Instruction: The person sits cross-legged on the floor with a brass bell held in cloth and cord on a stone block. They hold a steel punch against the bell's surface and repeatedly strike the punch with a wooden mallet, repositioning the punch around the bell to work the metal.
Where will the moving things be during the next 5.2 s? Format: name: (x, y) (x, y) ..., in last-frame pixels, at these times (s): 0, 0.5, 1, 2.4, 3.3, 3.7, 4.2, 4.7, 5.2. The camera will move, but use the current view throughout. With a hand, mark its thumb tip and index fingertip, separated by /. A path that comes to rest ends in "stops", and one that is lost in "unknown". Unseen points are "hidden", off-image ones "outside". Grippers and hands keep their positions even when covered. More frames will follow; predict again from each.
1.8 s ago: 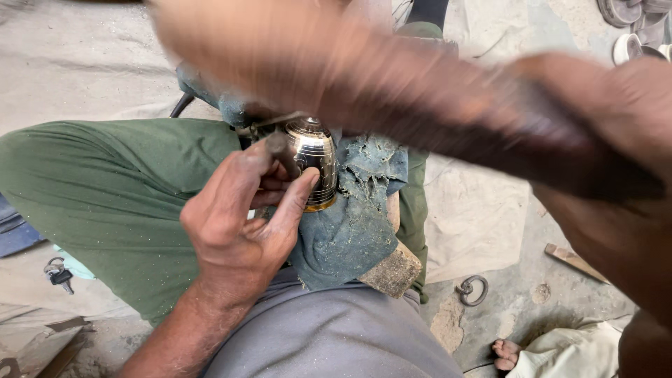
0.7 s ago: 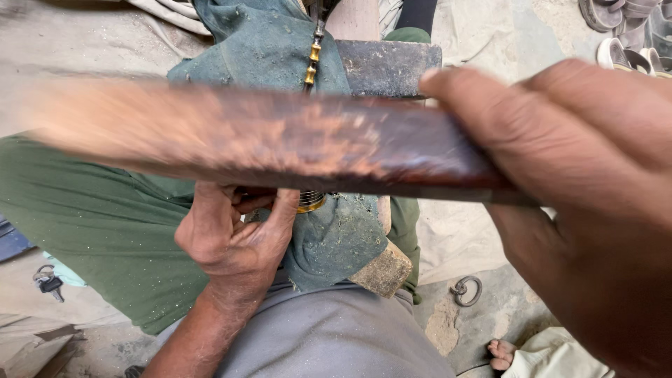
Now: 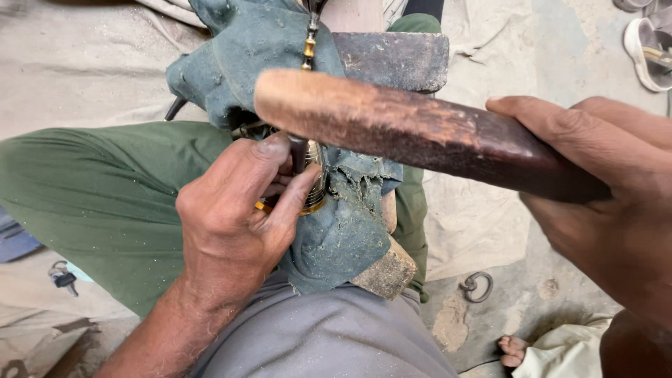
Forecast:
wooden mallet stick: (430, 134) (461, 138) (447, 200) (502, 206) (448, 224) (494, 230) (535, 216) (459, 213) (483, 238)
steel punch: (298, 154) (339, 151) (375, 172) (383, 183) (383, 205) (381, 203) (375, 164) (386, 188) (392, 209)
engraved black and brass bell with stem: (313, 176) (314, 185) (295, 128) (304, 204) hidden hidden (293, 204) (294, 204) (299, 204)
left hand: (313, 174)/(291, 142) (328, 183)/(330, 139) (327, 193)/(351, 172) (351, 192)/(398, 171) (351, 182)/(377, 200) (348, 188)/(383, 198) (341, 190)/(370, 155) (365, 165)/(396, 179) (368, 185)/(364, 202)
right hand: (496, 163)/(502, 97) (474, 194)/(493, 158) (432, 239)/(449, 220) (449, 229)/(469, 220) (430, 222)/(441, 217) (437, 221)/(452, 219) (439, 225)/(458, 216) (426, 223)/(435, 218) (433, 215)/(455, 213)

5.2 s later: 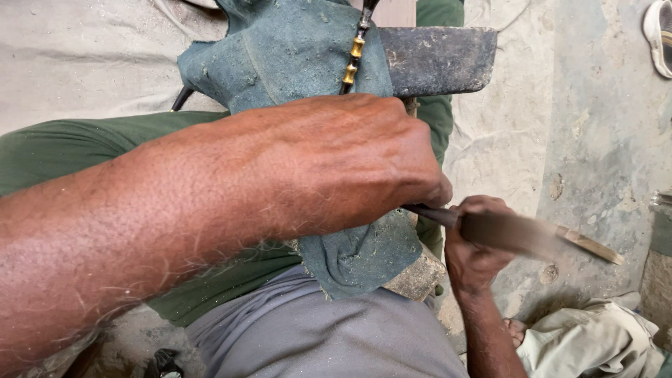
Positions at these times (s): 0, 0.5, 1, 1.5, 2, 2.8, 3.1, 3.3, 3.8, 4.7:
wooden mallet stick: (504, 233) (576, 196) (627, 90) (449, 52) (586, 14) (532, 145) (502, 188) (484, 207) (490, 191) (585, 200)
steel punch: (430, 213) (409, 165) (372, 122) (303, 126) (326, 133) (405, 148) (410, 173) (415, 185) (418, 154) (411, 156)
engraved black and brass bell with stem: (330, 206) (338, 207) (337, 191) (337, 176) (342, 179) (345, 206) (345, 207) (346, 209) (321, 188) (329, 197)
left hand: (405, 188)/(399, 204) (367, 188)/(395, 159) (363, 167)/(372, 108) (337, 155)/(302, 134) (346, 160)/(319, 125) (371, 177)/(400, 138) (367, 193)/(400, 168) (359, 186)/(405, 177) (370, 182)/(404, 142) (375, 183)/(405, 146)
right hand: (452, 209)/(476, 207) (493, 200)/(518, 189) (523, 165)/(542, 135) (549, 89)/(566, 36) (515, 72)/(508, 32) (490, 195)/(498, 180) (467, 208)/(478, 197) (456, 215)/(468, 206) (442, 218)/(454, 209) (480, 198)/(504, 188)

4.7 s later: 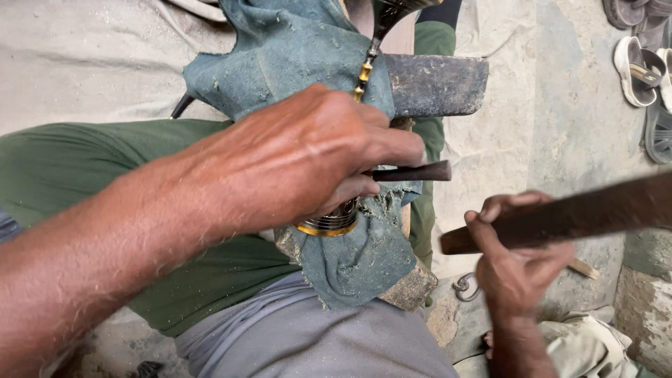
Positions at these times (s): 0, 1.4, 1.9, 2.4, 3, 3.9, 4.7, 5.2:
wooden mallet stick: (567, 218) (425, 47) (481, 96) (526, 166) (526, 134) (651, 54) (572, 169) (420, 173)
steel punch: (410, 173) (322, 124) (371, 125) (404, 164) (378, 121) (325, 104) (394, 143) (131, 194)
engraved black and brass bell with stem: (330, 210) (339, 194) (342, 198) (341, 211) (325, 192) (332, 192) (340, 198) (340, 198)
left hand: (374, 198)/(404, 164) (344, 157)/(317, 130) (360, 172)/(364, 112) (373, 194)/(399, 156) (355, 168)/(380, 98) (339, 147)/(324, 105) (400, 182)/(422, 118) (147, 203)/(123, 190)
right hand: (470, 214)/(493, 205) (511, 88)/(496, 54) (520, 144)/(519, 114) (479, 206)/(493, 189) (482, 195)/(496, 184) (558, 73)/(578, 60) (480, 207)/(503, 189) (397, 192)/(404, 172)

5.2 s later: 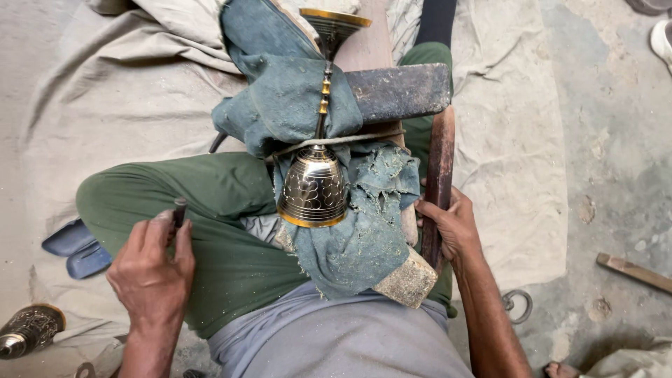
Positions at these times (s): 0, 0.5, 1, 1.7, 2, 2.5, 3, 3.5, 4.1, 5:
wooden mallet stick: (439, 184) (461, 190) (458, 69) (513, 47) (467, 74) (465, 95) (555, 69) (542, 89) (607, 208) (548, 293)
steel punch: (176, 218) (293, 133) (302, 130) (306, 127) (325, 125) (330, 129) (338, 144) (351, 152) (298, 186) (263, 189)
engraved black and brass bell with stem: (314, 187) (314, 189) (312, 189) (314, 190) (316, 192) (320, 193) (323, 197) (324, 200) (315, 193) (315, 193)
left hand: (189, 225)/(171, 215) (309, 171)/(292, 134) (321, 169)/(301, 125) (325, 164)/(305, 119) (330, 168)/(319, 120) (333, 172)/(322, 125) (337, 181)/(329, 132) (341, 187)/(342, 141) (301, 199)/(288, 160) (286, 211)/(268, 183)
right hand: (416, 205)/(423, 186) (439, 205)/(444, 182) (481, 134)/(485, 85) (494, 118)/(503, 89) (500, 136)/(476, 91) (514, 142)/(503, 98) (502, 145)/(512, 134) (504, 190)/(516, 154) (504, 217)/(536, 189) (491, 266)/(518, 265)

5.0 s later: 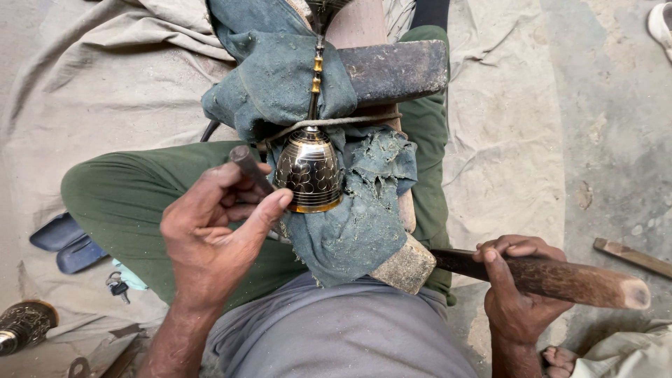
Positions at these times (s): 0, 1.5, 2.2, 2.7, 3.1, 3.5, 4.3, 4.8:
wooden mallet stick: (546, 277) (456, 229) (536, 208) (557, 175) (557, 78) (441, 127) (543, 212) (473, 233)
steel punch: (255, 176) (387, 191) (384, 181) (348, 140) (312, 137) (332, 148) (400, 192) (401, 221)
engraved black and brass bell with stem: (310, 171) (319, 208) (323, 205) (319, 189) (323, 182) (328, 190) hidden hidden
left hand: (279, 199)/(260, 170) (350, 181)/(390, 180) (346, 194)/(386, 171) (346, 176)/(347, 126) (329, 168)/(307, 130) (338, 174)/(329, 132) (344, 174)/(390, 178) (369, 199)/(368, 210)
right hand: (488, 252)/(516, 251) (427, 249)/(450, 242) (449, 237)/(461, 230) (468, 225)/(485, 209) (509, 163)/(521, 139) (500, 154)/(485, 130) (464, 221)/(476, 215) (465, 215)/(469, 210)

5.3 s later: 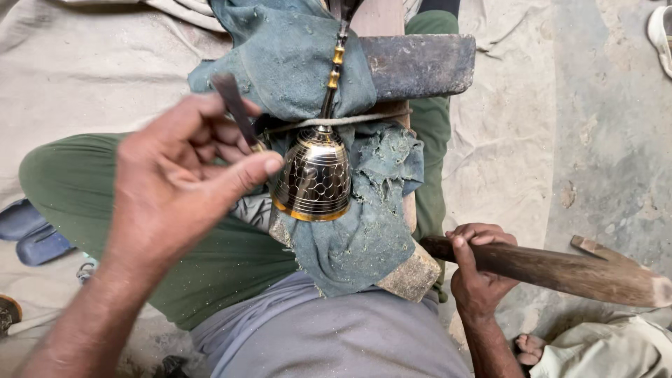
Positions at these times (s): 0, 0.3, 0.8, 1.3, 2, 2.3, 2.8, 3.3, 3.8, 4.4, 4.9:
wooden mallet stick: (551, 271) (548, 271) (551, 123) (485, 167) (492, 240) (534, 237) (499, 207) (482, 221) (513, 163) (494, 90) (442, 57)
steel punch: (239, 113) (303, 112) (362, 135) (395, 154) (414, 214) (421, 196) (409, 187) (404, 189) (386, 148) (330, 120) (301, 131)
engraved black and brass bell with stem: (315, 176) (315, 176) (328, 192) (333, 205) (333, 213) (334, 216) (318, 212) (320, 210) (323, 199) (326, 185) (329, 179)
left hand: (269, 155)/(250, 111) (318, 163)/(313, 117) (352, 180)/(373, 122) (356, 182)/(387, 142) (373, 191)/(405, 204) (375, 183)/(437, 189) (373, 186)/(421, 178) (350, 180)/(372, 182) (359, 180)/(382, 130) (337, 162)/(323, 110) (326, 151)/(293, 135)
right hand: (458, 240)/(480, 239) (436, 241)/(449, 232) (465, 206)/(484, 184) (478, 226)/(490, 209) (456, 232)/(470, 225) (461, 220)/(477, 219) (442, 226)/(456, 224) (444, 238)/(464, 230) (491, 212)/(513, 169) (561, 142)/(577, 125) (533, 74)/(549, 43)

